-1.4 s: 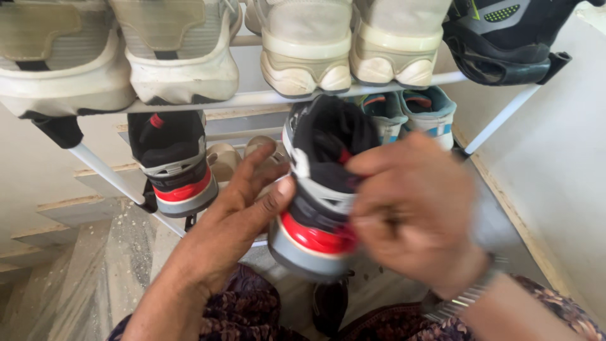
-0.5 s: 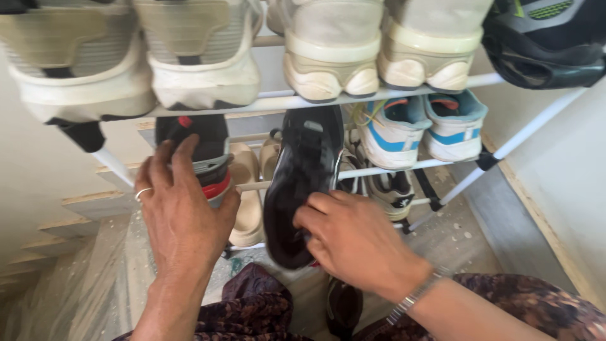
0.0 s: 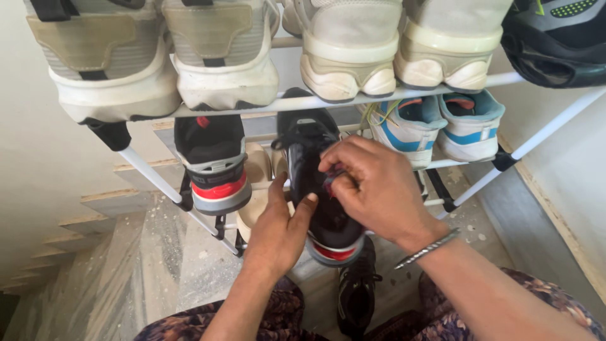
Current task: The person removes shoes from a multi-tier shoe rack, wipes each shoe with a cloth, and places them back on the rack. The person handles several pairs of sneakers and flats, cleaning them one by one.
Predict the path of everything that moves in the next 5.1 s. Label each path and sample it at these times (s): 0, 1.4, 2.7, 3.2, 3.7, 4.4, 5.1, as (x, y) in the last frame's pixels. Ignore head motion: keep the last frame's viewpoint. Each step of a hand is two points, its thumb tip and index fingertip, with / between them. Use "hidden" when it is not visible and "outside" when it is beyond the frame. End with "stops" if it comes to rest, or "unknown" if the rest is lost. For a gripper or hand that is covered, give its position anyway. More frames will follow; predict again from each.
black sneaker with red heel: (317, 180) (272, 149) (276, 140) stops
black sneaker with green accents: (357, 289) (357, 289) (357, 289) (357, 289) (357, 282) (357, 278) (519, 223)
red patterned cloth: (331, 182) hidden (369, 178) hidden hidden hidden (514, 273)
left hand: (313, 194)/(279, 169) (217, 182)/(197, 154) (334, 254)/(329, 203) (376, 231)/(370, 172) (384, 250)/(374, 201) (355, 246)/(348, 209) (437, 286)/(393, 163)
right hand: (339, 175)/(328, 166) (286, 175)/(289, 145) (362, 179)/(359, 160) (377, 224)/(370, 201) (350, 303)/(345, 297) (349, 316)/(345, 318) (501, 222)/(498, 207)

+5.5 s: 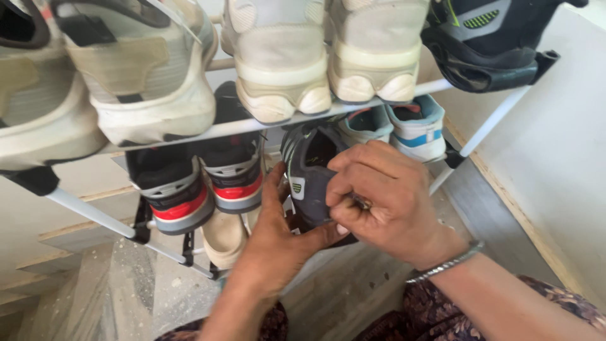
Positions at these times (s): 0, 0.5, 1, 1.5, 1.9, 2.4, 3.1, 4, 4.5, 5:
black sneaker with red heel: (233, 161) (233, 161) (233, 161) (233, 161) (233, 161) (233, 161) (233, 161) (250, 152) (270, 194) outside
black sneaker with red heel: (169, 185) (169, 185) (169, 185) (169, 185) (169, 185) (169, 185) (169, 185) (187, 163) (201, 202) outside
black sneaker with green accents: (317, 180) (309, 152) (313, 154) (313, 163) (316, 163) (304, 158) (307, 169) (331, 187) (339, 198) (504, 296)
red patterned cloth: (358, 202) (339, 178) (326, 162) (339, 155) (349, 159) (322, 153) (333, 159) (360, 221) (377, 215) (552, 276)
left hand: (344, 223)/(283, 162) (323, 176)/(287, 145) (325, 183)/(284, 147) (361, 207)/(307, 172) (352, 209)/(299, 180) (343, 216)/(294, 189) (327, 210)/(286, 187) (240, 181)/(227, 145) (256, 221)/(235, 181) outside
right hand: (336, 196)/(343, 193) (328, 161)/(320, 157) (327, 183)/(315, 138) (331, 173)/(330, 139) (339, 177)/(341, 145) (316, 166)/(316, 140) (318, 172)/(325, 139) (355, 240)/(344, 201) (355, 220)/(356, 188) (488, 276)/(459, 227)

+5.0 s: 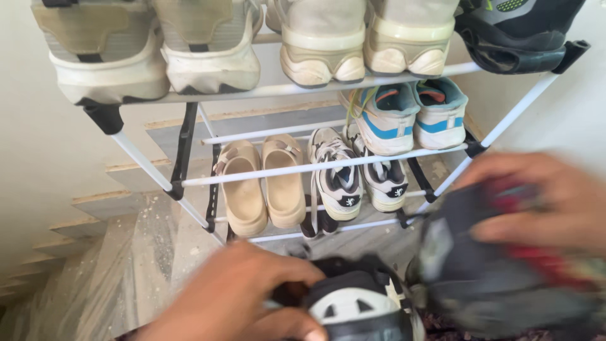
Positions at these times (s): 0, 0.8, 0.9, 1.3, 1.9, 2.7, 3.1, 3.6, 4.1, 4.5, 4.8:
black sneaker with red heel: (358, 303) (341, 276) (339, 274) (336, 269) stops
black sneaker with red heel: (289, 298) (289, 267) stops
black sneaker with green accents: (492, 260) (369, 252) (370, 256) (378, 274) stops
red patterned cloth: (535, 237) (348, 174) (332, 169) (278, 151) (291, 189) (294, 189) (297, 190) (248, 177) (249, 171) stops
white shoe rack rod: (279, 133) (279, 133) (279, 133) (279, 133) (292, 136) (288, 130) (283, 131) (255, 137) hidden hidden hidden
left hand: (314, 338)/(319, 292) (336, 276)/(337, 247) (327, 263)/(317, 190) (262, 171)/(250, 153) (274, 205)/(264, 195) (279, 205)/(264, 192) (278, 212)/(266, 194) (226, 177)/(220, 175) (227, 173)/(224, 164) stops
right hand: (478, 238)/(455, 197) (346, 270)/(350, 263) (328, 227)/(328, 219) (288, 127)/(285, 127) (252, 148)/(247, 136) (252, 138)/(255, 135) (248, 140)/(248, 136) (228, 141)/(237, 137) (231, 145)/(243, 149) (231, 144)/(239, 138) (219, 145)/(234, 132)

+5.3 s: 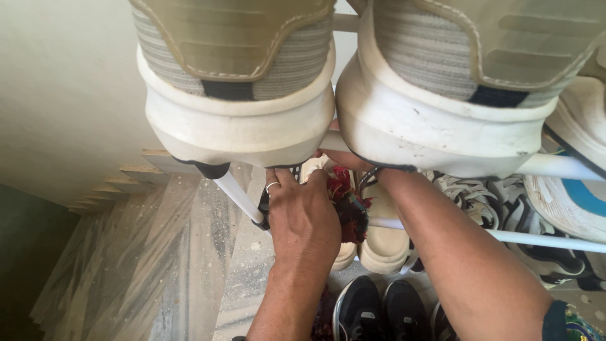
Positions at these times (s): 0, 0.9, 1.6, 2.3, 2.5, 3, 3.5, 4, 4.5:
red patterned cloth: (347, 204) (344, 207) (317, 285) (283, 239) (283, 235) (276, 235) (307, 287) (450, 257) (512, 259)
left hand: (316, 197)/(320, 178) (314, 200)/(319, 179) (286, 264)/(292, 246) (249, 253)/(250, 206) (252, 255)/(251, 210) (255, 249)/(246, 211) (283, 280)/(295, 259) (432, 276)/(428, 234) (486, 254)/(485, 229)
right hand: (313, 143)/(314, 139) (309, 134)/(315, 125) (347, 210)/(360, 205) (342, 220)/(356, 215) (344, 214)/(348, 218) (333, 212)/(341, 223) (393, 239)/(398, 226) (496, 251)/(493, 235) (548, 270)/(540, 245)

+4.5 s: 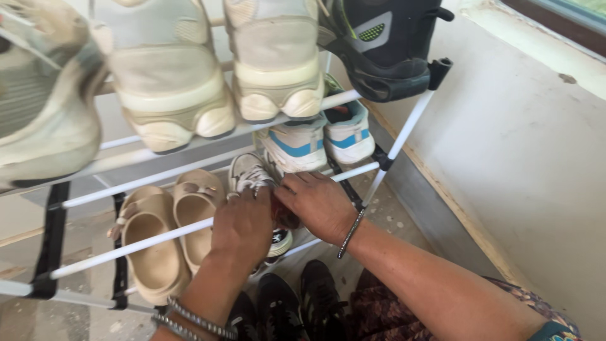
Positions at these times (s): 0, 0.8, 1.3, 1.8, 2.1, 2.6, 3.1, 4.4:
red patterned cloth: (282, 210) (324, 204) (313, 212) (327, 200) (335, 193) (350, 181) (352, 181) (362, 184)
white and blue sneaker: (295, 145) (295, 145) (236, 173) (228, 173) stops
white and blue sneaker: (348, 133) (349, 134) (283, 154) (270, 154) (276, 151) stops
left hand: (263, 215)/(259, 198) (293, 207)/(295, 196) (293, 209)/(294, 199) (314, 210)/(311, 212) (319, 199)/(315, 198) (327, 190)/(323, 177) (330, 189)/(325, 183) (335, 188)/(330, 183)
right hand: (293, 207)/(282, 193) (345, 148)/(368, 104) (283, 158)/(301, 143) (265, 149)/(291, 157) (295, 168)/(315, 148) (402, 175)/(417, 171) (392, 164)/(394, 160) (394, 167)/(396, 160)

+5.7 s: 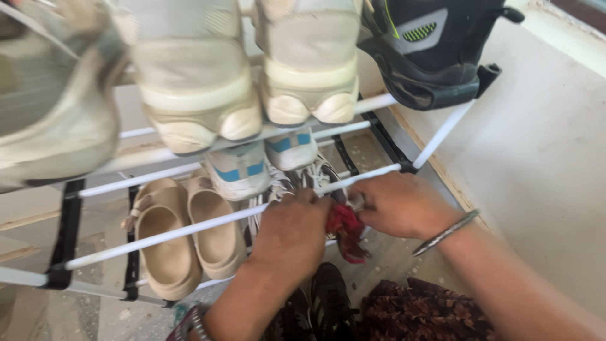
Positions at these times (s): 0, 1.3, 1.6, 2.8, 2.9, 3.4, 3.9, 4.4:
black sneaker with red heel: hidden hidden hidden hidden hidden (280, 319) outside hidden
black sneaker with red heel: hidden (232, 309) (232, 309) (232, 309) (232, 309) (240, 328) outside outside
red patterned cloth: (347, 229) (385, 163) (384, 168) (302, 305) (299, 321) outside outside outside
white and blue sneaker: (238, 170) (317, 151) (318, 150) (310, 151) stops
white and blue sneaker: (291, 149) (393, 126) (385, 127) (368, 137) stops
left hand: (315, 220)/(323, 206) (367, 177)/(367, 147) (360, 184)/(365, 156) (275, 318)/(278, 300) (277, 321)/(276, 313) outside outside outside
right hand: (360, 217)/(354, 196) (403, 148)/(406, 130) (401, 156)/(405, 139) (305, 336)/(297, 329) outside outside outside outside

